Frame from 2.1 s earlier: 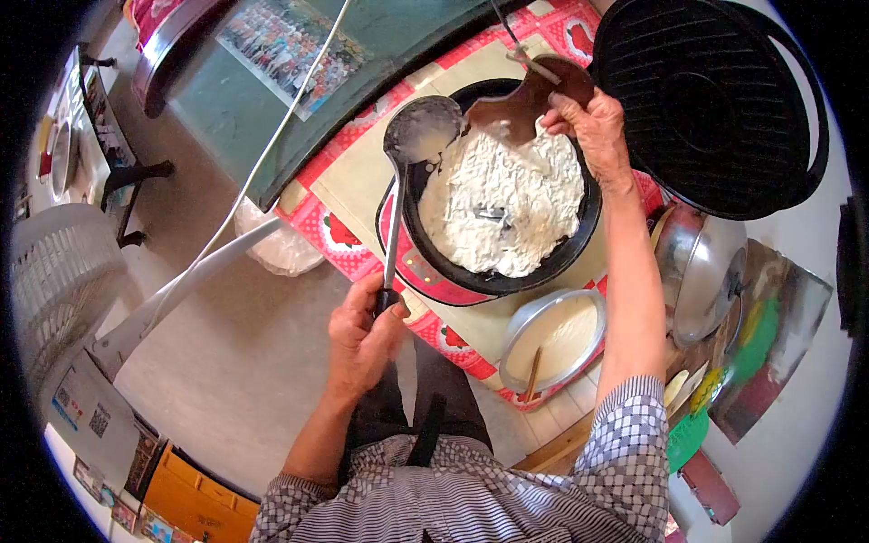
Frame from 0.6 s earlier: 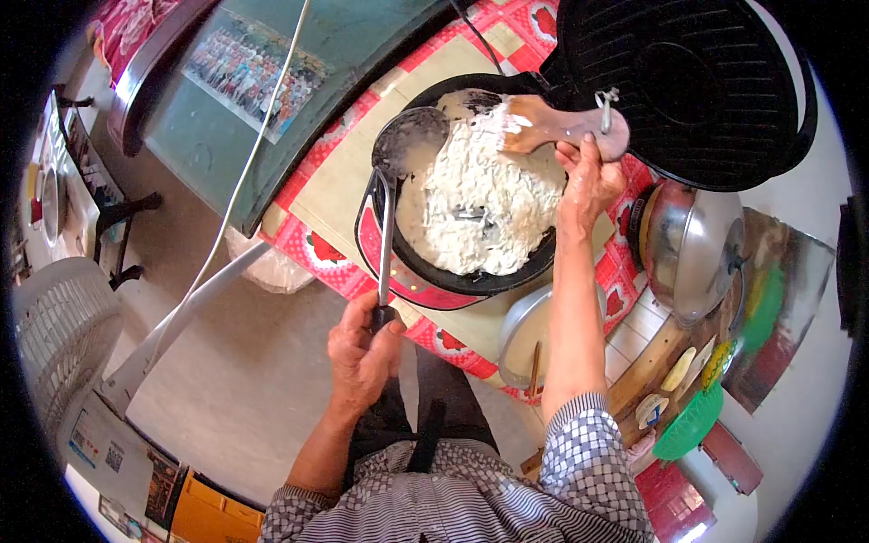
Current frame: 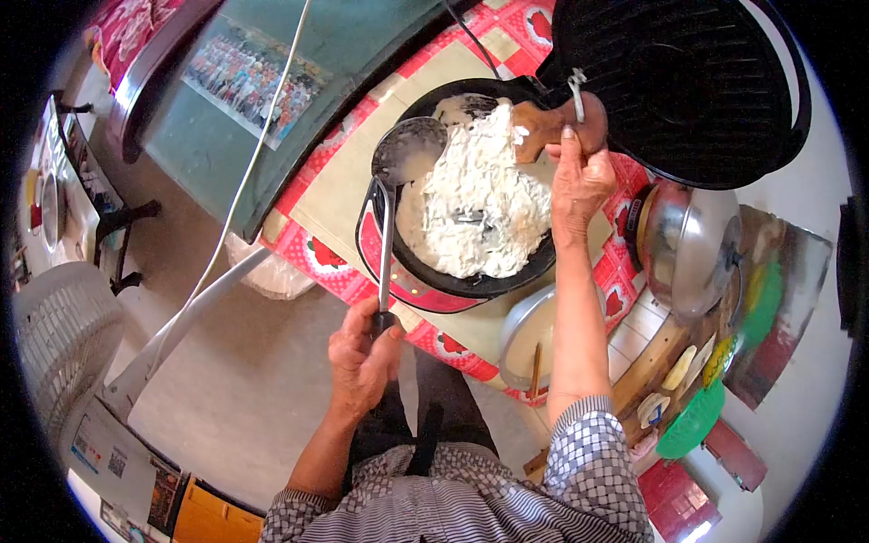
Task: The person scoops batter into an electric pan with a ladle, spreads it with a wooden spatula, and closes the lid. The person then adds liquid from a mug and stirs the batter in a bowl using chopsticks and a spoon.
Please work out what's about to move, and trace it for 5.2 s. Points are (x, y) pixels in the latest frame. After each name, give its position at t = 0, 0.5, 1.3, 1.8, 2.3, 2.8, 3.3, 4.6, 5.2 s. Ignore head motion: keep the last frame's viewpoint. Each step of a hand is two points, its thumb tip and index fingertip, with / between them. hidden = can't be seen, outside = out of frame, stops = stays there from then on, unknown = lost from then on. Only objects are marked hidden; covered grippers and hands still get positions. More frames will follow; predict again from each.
metal ladle with black handle: (388, 231) (382, 232) (370, 234) (349, 250) (338, 261) (340, 266) (364, 264) (400, 269) (370, 258)
wooden spatula: (554, 125) (520, 111) (486, 120) (441, 146) (472, 164) (431, 265) (519, 229) (502, 313) (470, 211)
right hand: (569, 130)/(570, 135) (533, 113)/(535, 116) (495, 136)/(502, 132) (456, 160)/(463, 155) (480, 176)/(485, 173) (433, 291)/(446, 270) (536, 262)/(538, 239) (533, 331)/(524, 316) (493, 192)/(486, 191)

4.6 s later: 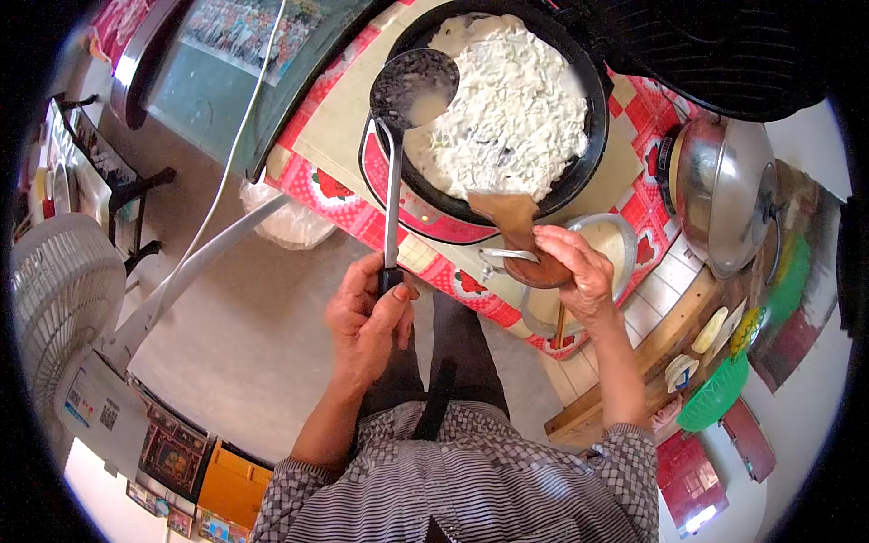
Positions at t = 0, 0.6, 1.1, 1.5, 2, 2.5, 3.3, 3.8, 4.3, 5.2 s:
metal ladle with black handle: (395, 176) (362, 167) (364, 156) (375, 152) (409, 154) (429, 162) (381, 164) (355, 158) (335, 164) (330, 167)
wooden spatula: (520, 236) (478, 119) (545, 36) (577, 105) (596, 112) (625, 178) (500, 213) (454, 206) (461, 87) (505, 125)
left hand: (400, 286)/(395, 253) (382, 273)/(373, 243) (385, 261)/(374, 231) (391, 263)/(381, 234) (414, 269)/(407, 241) (420, 277)/(416, 244) (371, 274)/(373, 244) (346, 268)/(347, 238) (330, 277)/(330, 247) (324, 282)/(326, 251)
right hand: (556, 260)/(545, 238) (502, 94)/(496, 98) (586, 42)/(582, 45) (609, 140)/(603, 129) (622, 146)/(616, 141) (632, 216)/(634, 200) (510, 260)/(527, 233) (466, 261)/(475, 225) (476, 141)/(474, 100) (527, 186)/(521, 143)

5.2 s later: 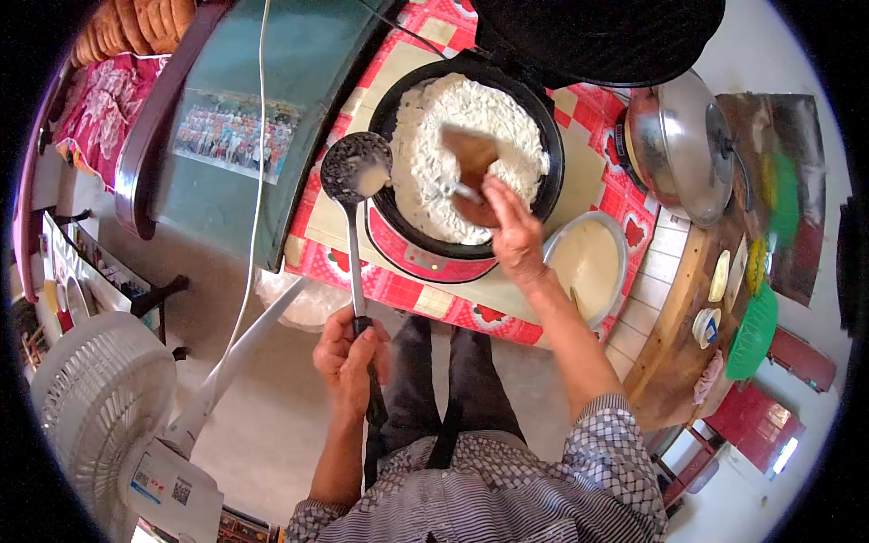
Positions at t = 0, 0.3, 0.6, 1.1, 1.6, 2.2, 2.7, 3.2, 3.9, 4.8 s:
metal ladle with black handle: (353, 240) (385, 244) (400, 251) (586, 310) (625, 325) (611, 319) (623, 319) (681, 348) stops
wooden spatula: (474, 171) (500, 192) (512, 233) (644, 273) (669, 312) (650, 306) (633, 297) (628, 296) (634, 292) (624, 268)
left hand: (370, 329)/(365, 306) (389, 328)/(386, 307) (393, 320)/(397, 304) (526, 361)/(526, 344) (560, 358)/(564, 340) (542, 349)/(539, 332) (531, 350)/(530, 338) (571, 369)/(575, 354) (545, 326)/(537, 318) (538, 309)/(534, 302)
right hand: (506, 214)/(490, 182) (514, 243)/(511, 207) (530, 275)/(531, 251) (676, 310)/(666, 295) (686, 337)/(679, 326) (670, 320)/(663, 315) (656, 307)/(647, 307) (650, 306)/(640, 304) (660, 306)/(650, 302) (657, 277)/(639, 271)

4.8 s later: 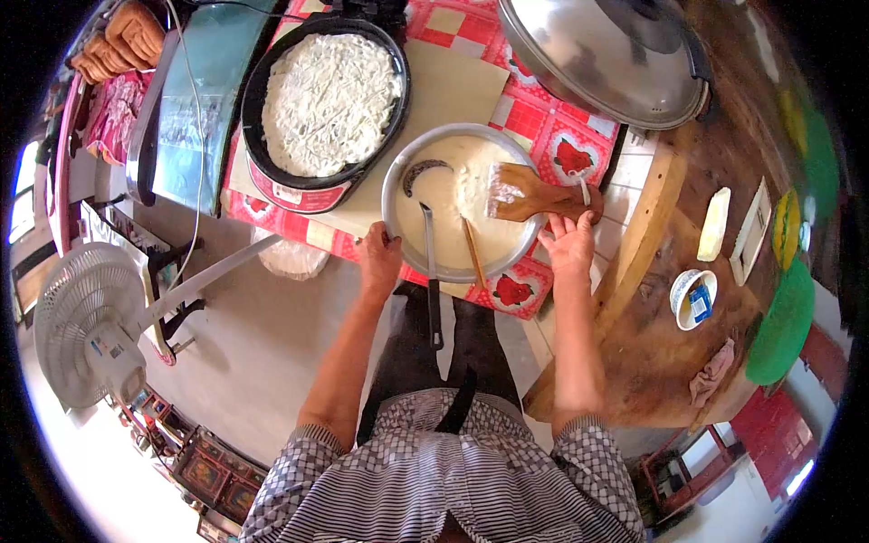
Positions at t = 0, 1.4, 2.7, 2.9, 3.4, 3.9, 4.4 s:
wooden spatula: (543, 198) (568, 219) (438, 291) (434, 291) (455, 282) (465, 288) (471, 289)
metal bowl of batter: (462, 202) (491, 201) stops
wooden chopstick: (474, 254) (474, 254) (525, 243) (533, 228) (527, 250) (498, 247) (523, 236)
left hand: (395, 239)/(388, 231) (480, 289)/(495, 294) (427, 336)/(439, 305) (424, 326)/(435, 301) (436, 302)/(450, 287) (447, 304)/(461, 293) (453, 309)/(466, 294)
right hand: (591, 209)/(574, 205) (588, 247)/(589, 225) (541, 271)/(548, 267) (564, 269)/(563, 268) (564, 293)/(562, 277) (544, 286)/(546, 280) (553, 275)/(554, 270)

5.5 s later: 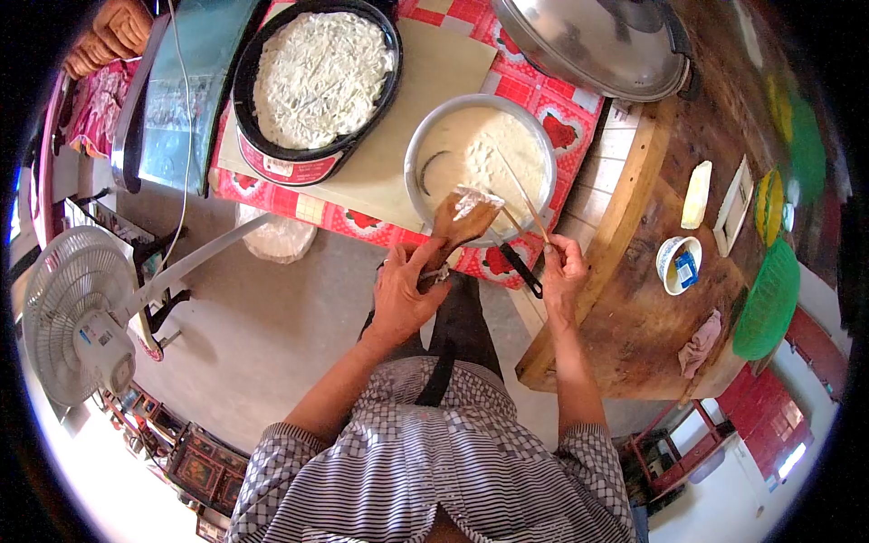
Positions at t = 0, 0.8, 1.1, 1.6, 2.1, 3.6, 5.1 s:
wooden spatula: (451, 231) (449, 232) (442, 254) (281, 418) (198, 451) (92, 367) (84, 338)
wooden chopstick: (523, 194) (522, 218) (530, 235) stops
red enamel mug: hidden hidden hidden (85, 283) (85, 283) (85, 283) (107, 333)
left hand: (444, 286)/(436, 239) (438, 293)/(424, 248) (443, 307)/(409, 269) (311, 437)/(274, 422) (219, 460)/(206, 460) (99, 376)/(95, 374) (89, 351)/(83, 344)
right hand: (550, 245)/(551, 239) (553, 256)/(564, 242) (501, 282)/(500, 272) (370, 365)/(368, 356) (249, 409)/(247, 403) (96, 335)/(99, 332) (114, 347)/(118, 349)

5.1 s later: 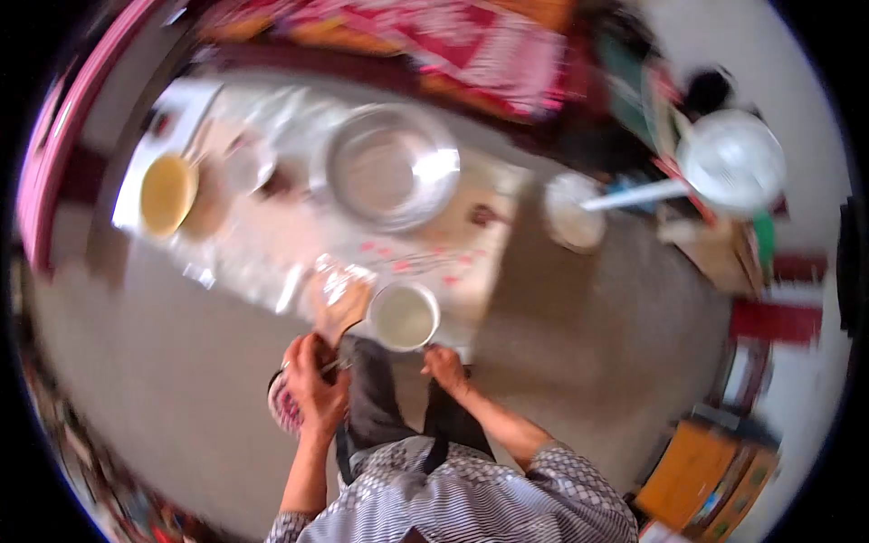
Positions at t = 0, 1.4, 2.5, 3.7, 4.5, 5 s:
wooden spatula: (333, 312) (741, 279) (740, 197) (744, 176) (724, 176) (725, 177)
red enamel mug: (403, 316) (725, 341) (752, 230) stops
left hand: (335, 369)/(314, 337) (735, 294)/(738, 280) (738, 208)/(740, 201) (750, 176)/(747, 168) (712, 180)/(709, 177) (708, 178)/(708, 177)
right hand: (427, 351)/(426, 360) (723, 355)/(718, 358) (754, 240)/(752, 244) (739, 180)/(741, 176) (724, 176)/(723, 177) (725, 177)/(724, 178)

